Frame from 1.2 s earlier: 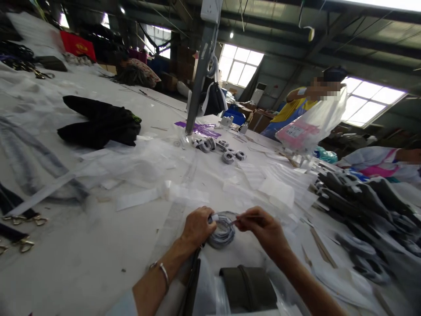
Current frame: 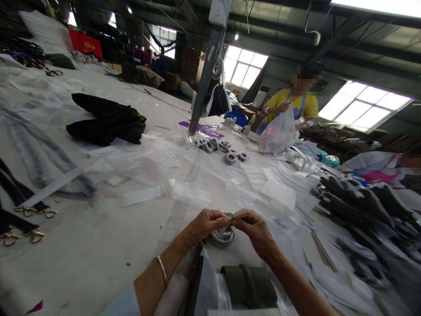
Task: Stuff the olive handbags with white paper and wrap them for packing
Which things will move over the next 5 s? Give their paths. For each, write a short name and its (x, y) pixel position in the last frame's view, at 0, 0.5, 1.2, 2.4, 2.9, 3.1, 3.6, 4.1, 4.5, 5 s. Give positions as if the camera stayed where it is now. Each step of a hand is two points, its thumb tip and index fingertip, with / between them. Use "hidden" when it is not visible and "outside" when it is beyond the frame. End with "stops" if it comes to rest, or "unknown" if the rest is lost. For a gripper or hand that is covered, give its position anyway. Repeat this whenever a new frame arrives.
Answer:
left hand: (230, 221)/(232, 227) (229, 224)/(230, 224) (230, 219)/(231, 223) (217, 219)/(217, 207) (215, 223)/(218, 214) (215, 222)/(219, 211) (215, 221)/(220, 213) (220, 211)/(216, 211) (217, 205)/(216, 220) (219, 217)/(214, 219)
right hand: (233, 222)/(234, 221) (232, 224)/(232, 220) (233, 217)/(231, 211) (307, 204)/(313, 205) (232, 239)/(227, 239) (222, 241)/(220, 241) (225, 231)/(221, 236) (224, 219)/(219, 220) (223, 225)/(214, 216) (223, 228)/(215, 227)

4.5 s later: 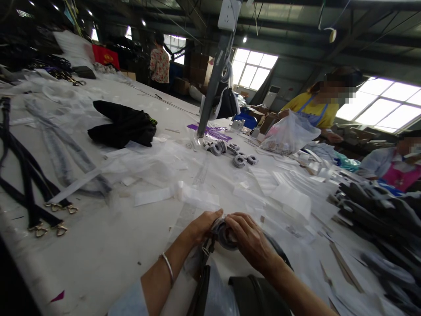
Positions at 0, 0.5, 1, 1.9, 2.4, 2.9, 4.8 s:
coiled strap in translucent wrap: (226, 233) (225, 239) (243, 247) (241, 263) (240, 268) (238, 272) (245, 256)
left hand: (226, 209)/(225, 224) (228, 221)/(222, 223) (245, 245)/(237, 241) (238, 277)/(238, 268) (240, 277)/(235, 257) (234, 284)/(234, 262) (242, 274)/(234, 250)
right hand: (233, 230)/(223, 219) (233, 233)/(224, 231) (238, 252)/(238, 236) (242, 267)/(234, 274) (237, 281)/(228, 270) (232, 298)/(225, 259) unknown

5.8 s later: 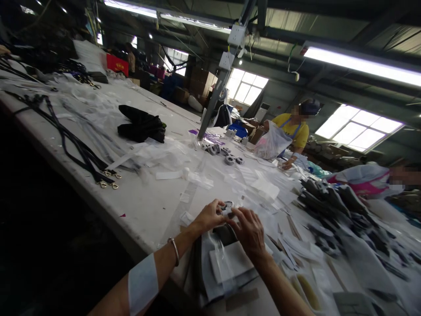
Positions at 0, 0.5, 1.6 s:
olive handbag with white wrapping: (230, 260) (230, 260) (229, 244)
coiled strap in translucent wrap: (227, 211) (225, 212) (215, 204)
left hand: (227, 220)/(224, 206) (225, 217)/(221, 197) (208, 212)/(215, 207)

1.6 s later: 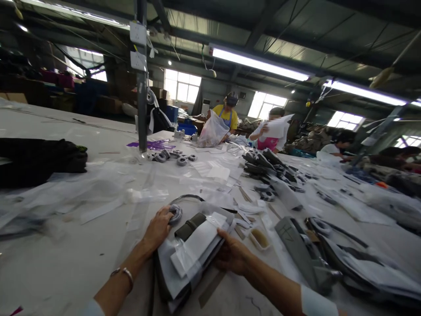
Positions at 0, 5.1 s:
olive handbag with white wrapping: (194, 246) (151, 210)
coiled strap in translucent wrap: (173, 214) (126, 206)
stack of wide white sheets: (219, 174) (195, 192)
left hand: (167, 227)/(174, 217) (187, 181)/(186, 185)

